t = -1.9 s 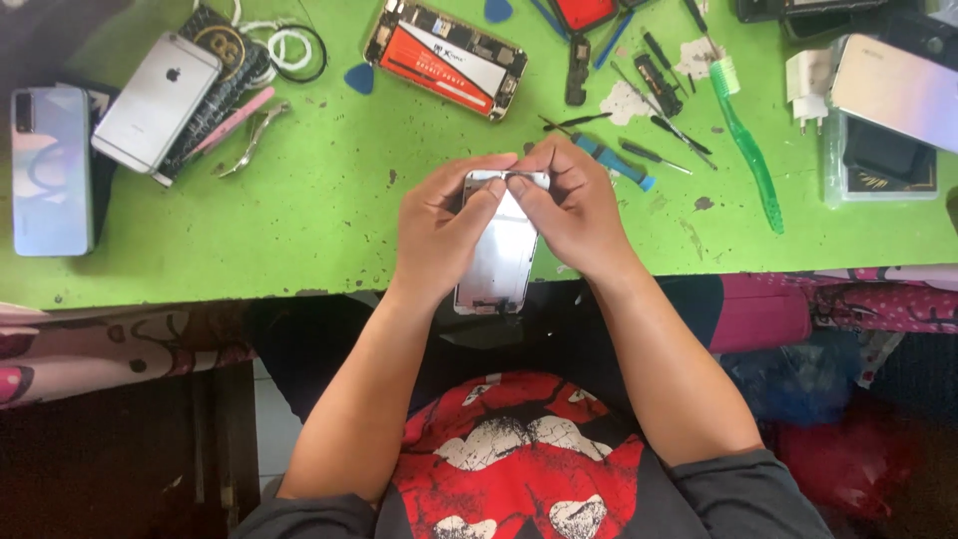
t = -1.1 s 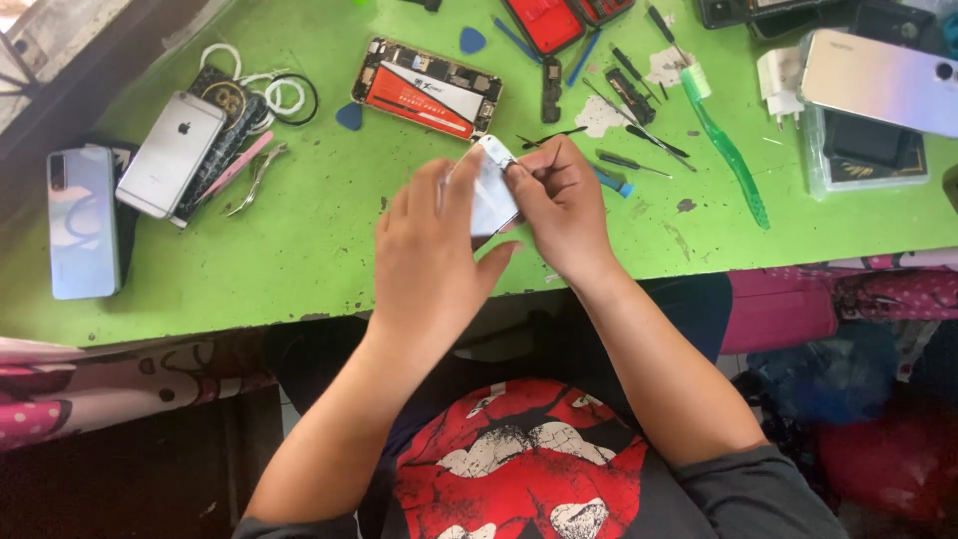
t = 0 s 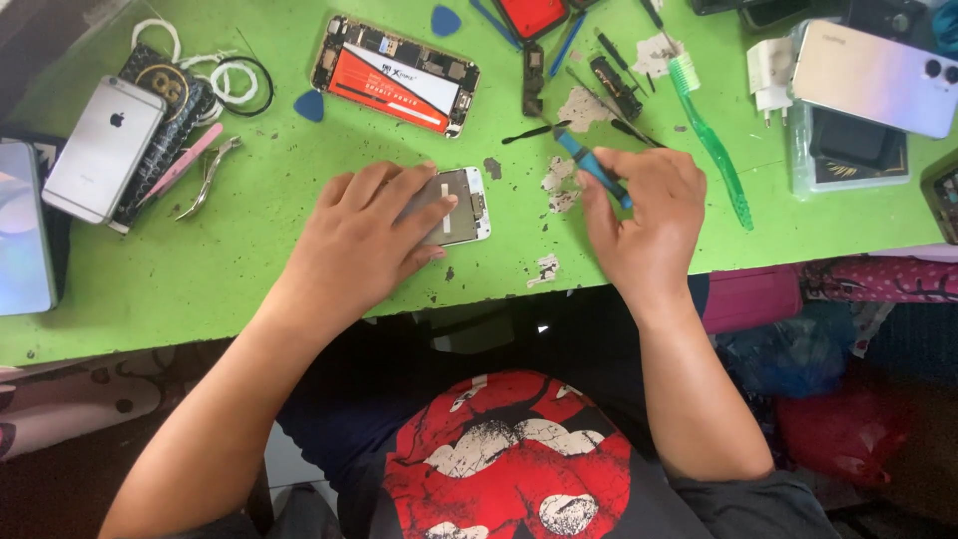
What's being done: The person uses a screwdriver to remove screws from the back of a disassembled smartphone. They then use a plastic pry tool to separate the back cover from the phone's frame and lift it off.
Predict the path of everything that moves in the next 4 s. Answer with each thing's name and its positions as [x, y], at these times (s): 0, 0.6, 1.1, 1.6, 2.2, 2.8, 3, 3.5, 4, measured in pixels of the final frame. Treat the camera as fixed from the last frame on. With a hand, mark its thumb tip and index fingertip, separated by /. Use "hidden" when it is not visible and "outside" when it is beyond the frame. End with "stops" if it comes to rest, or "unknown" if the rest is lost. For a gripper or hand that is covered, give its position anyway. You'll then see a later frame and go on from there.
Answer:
blue precision screwdriver: [593, 166] [636, 188] [617, 199] [617, 196] [624, 179] stops
left hand: [440, 248]/[444, 202] [538, 59]/outside [516, 69]/outside [522, 65]/outside [552, 75]/[543, 4] [547, 79]/outside [550, 82]/[546, 5] [545, 85]/[526, 14] [539, 89]/[533, 1]
right hand: [586, 172]/[595, 161] [626, 178]/[633, 166] [612, 190]/[619, 175] [613, 188]/[621, 172] [623, 169]/[628, 155] stops

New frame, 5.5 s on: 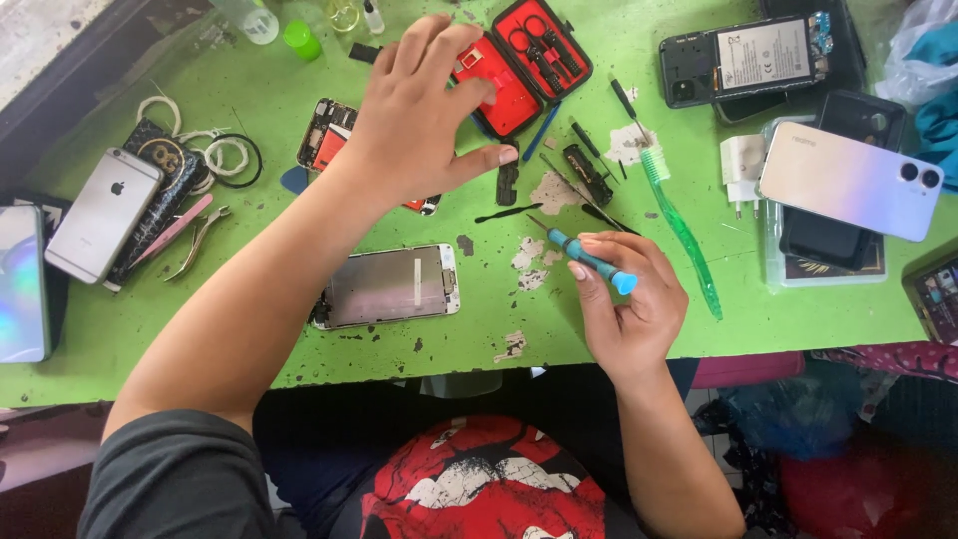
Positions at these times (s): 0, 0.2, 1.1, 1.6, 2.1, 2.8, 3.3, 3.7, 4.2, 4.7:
blue precision screwdriver: [587, 258] [585, 259] [582, 255] [585, 255] [646, 250] [540, 281] [517, 297] [510, 302] [509, 296] [519, 280]
open red and black tool case: [518, 67] [517, 62] [513, 98] [513, 98] hidden hidden hidden hidden hidden hidden
right hand: [578, 263]/[584, 250] [575, 263]/[583, 251] [572, 262]/[581, 249] [575, 259]/[585, 248] [643, 257]/[652, 235] [517, 284]/[615, 276] [490, 292]/[578, 298] [483, 296]/[566, 300] [482, 292]/[563, 293] [497, 279]/[582, 277]

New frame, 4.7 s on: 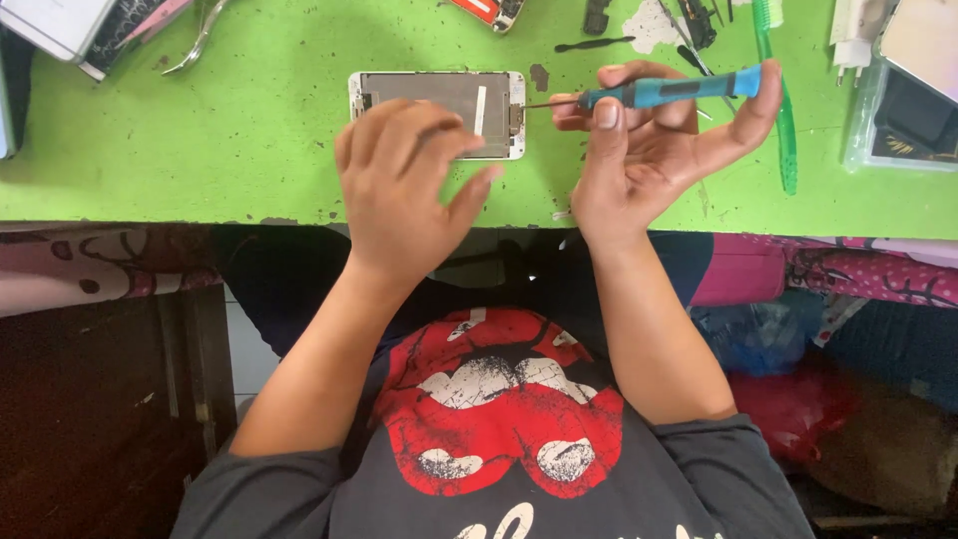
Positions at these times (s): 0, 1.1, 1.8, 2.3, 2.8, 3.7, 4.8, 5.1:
blue precision screwdriver: [662, 91] [595, 58] [574, 64] [557, 50] [535, 73] [546, 74] [609, 131] [625, 130]
left hand: [502, 161]/[474, 142] [547, 227]/[503, 112] [545, 227]/[503, 114] [541, 238]/[498, 117] [533, 250]/[495, 117] [529, 250]/[494, 118] [542, 251]/[507, 120] [542, 248]/[506, 115]
right hand: [623, 96]/[760, 77] [565, 74]/[649, 21] [548, 85]/[615, 32] [542, 65]/[564, 21] [533, 66]/[646, 41] [540, 87]/[590, 42] [612, 142]/[624, 126] [628, 147]/[641, 124]

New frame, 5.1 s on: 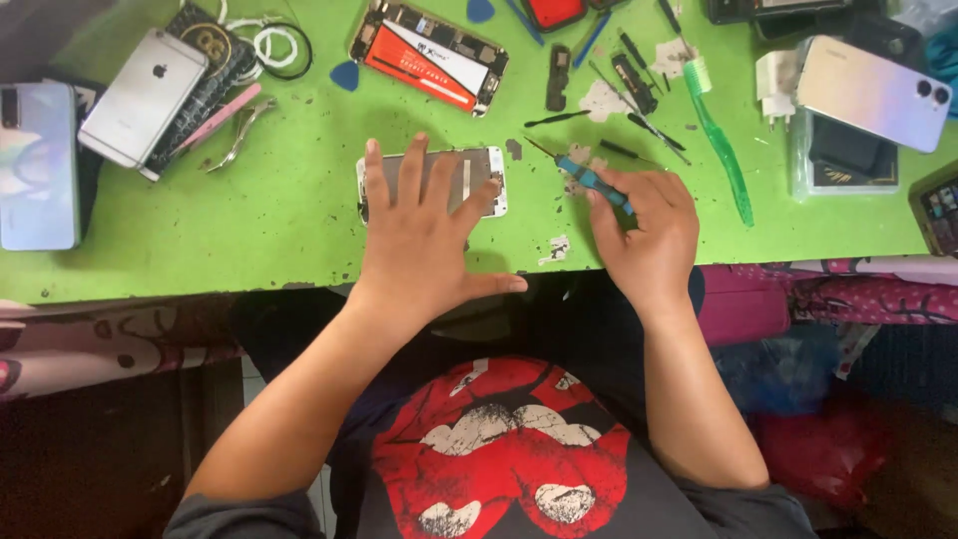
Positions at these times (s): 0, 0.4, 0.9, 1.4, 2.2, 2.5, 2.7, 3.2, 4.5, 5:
blue precision screwdriver: [590, 180] [644, 190] [665, 184] [737, 133] [617, 152] [611, 156] [609, 156] [608, 156] [618, 152] [617, 156]
left hand: [530, 286]/[488, 176] [556, 66]/[554, 9] [582, 51]/outside outside [504, 163]/[497, 164] [500, 164]/[495, 162] [503, 165]/[496, 163] [505, 165]/[496, 165] stops
right hand: [595, 193]/[603, 174] [640, 197]/[649, 187] [667, 194]/[669, 177] [751, 137]/[744, 121] [576, 157]/[691, 139] [574, 160]/[679, 141] [572, 160]/[676, 139] [569, 162]/[675, 139] [582, 154]/[691, 135] [581, 161]/[689, 142]

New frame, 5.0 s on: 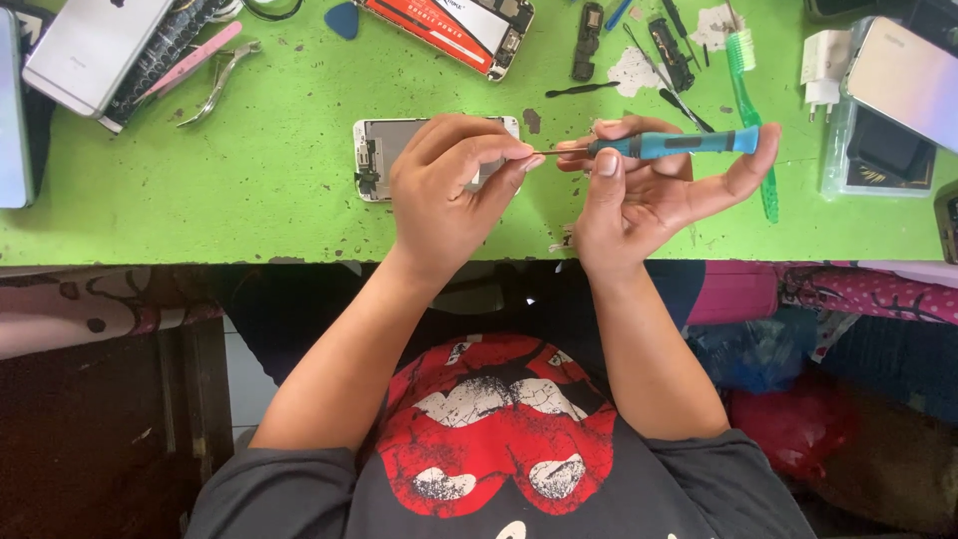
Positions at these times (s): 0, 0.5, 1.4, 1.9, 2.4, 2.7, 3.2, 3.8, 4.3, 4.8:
white phone screen assembly with metal backplate: [437, 159] [437, 159] [437, 159] [439, 158] [444, 143] [460, 150] [470, 153] [477, 169] stops
blue precision screwdriver: [666, 145] [664, 143] [662, 139] [679, 132] [727, 111] [767, 50] [702, 38] [665, 79] [662, 83] [656, 85]
left hand: [538, 152]/[524, 152] [536, 152]/[526, 152] [541, 163]/[515, 106] [440, 202]/[450, 109] [466, 157]/[457, 95] [468, 140]/[469, 94] [468, 102]/[459, 68] [485, 108]/[475, 86] stops
right hand: [622, 146]/[756, 138] [621, 144]/[757, 132] [616, 143]/[755, 126] [640, 134]/[781, 126] [696, 113]/[819, 114] [718, 57]/[910, 44] [649, 43]/[833, 35] [610, 83]/[780, 69] [610, 84]/[770, 77] [607, 83]/[768, 78]

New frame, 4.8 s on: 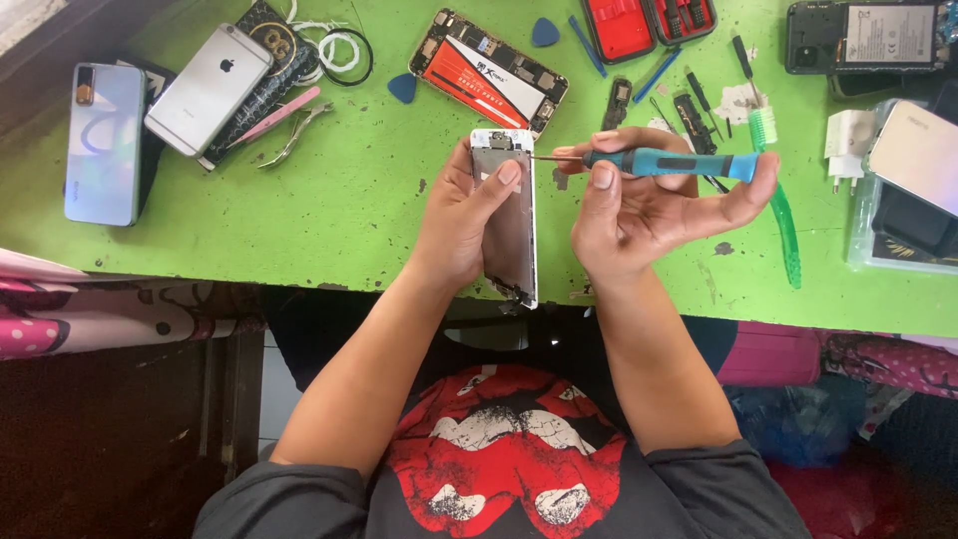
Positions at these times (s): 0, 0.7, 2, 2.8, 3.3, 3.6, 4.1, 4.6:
blue precision screwdriver: [662, 163] [667, 146] [651, 165] [646, 176] [641, 177] [639, 175] [634, 176] [626, 183]
right hand: [620, 158]/[758, 166] [675, 136]/[766, 138] [646, 187]/[675, 137] [640, 200]/[658, 152] [635, 206]/[659, 154] [632, 198]/[649, 172] [623, 199]/[649, 174] [606, 215]/[646, 182]

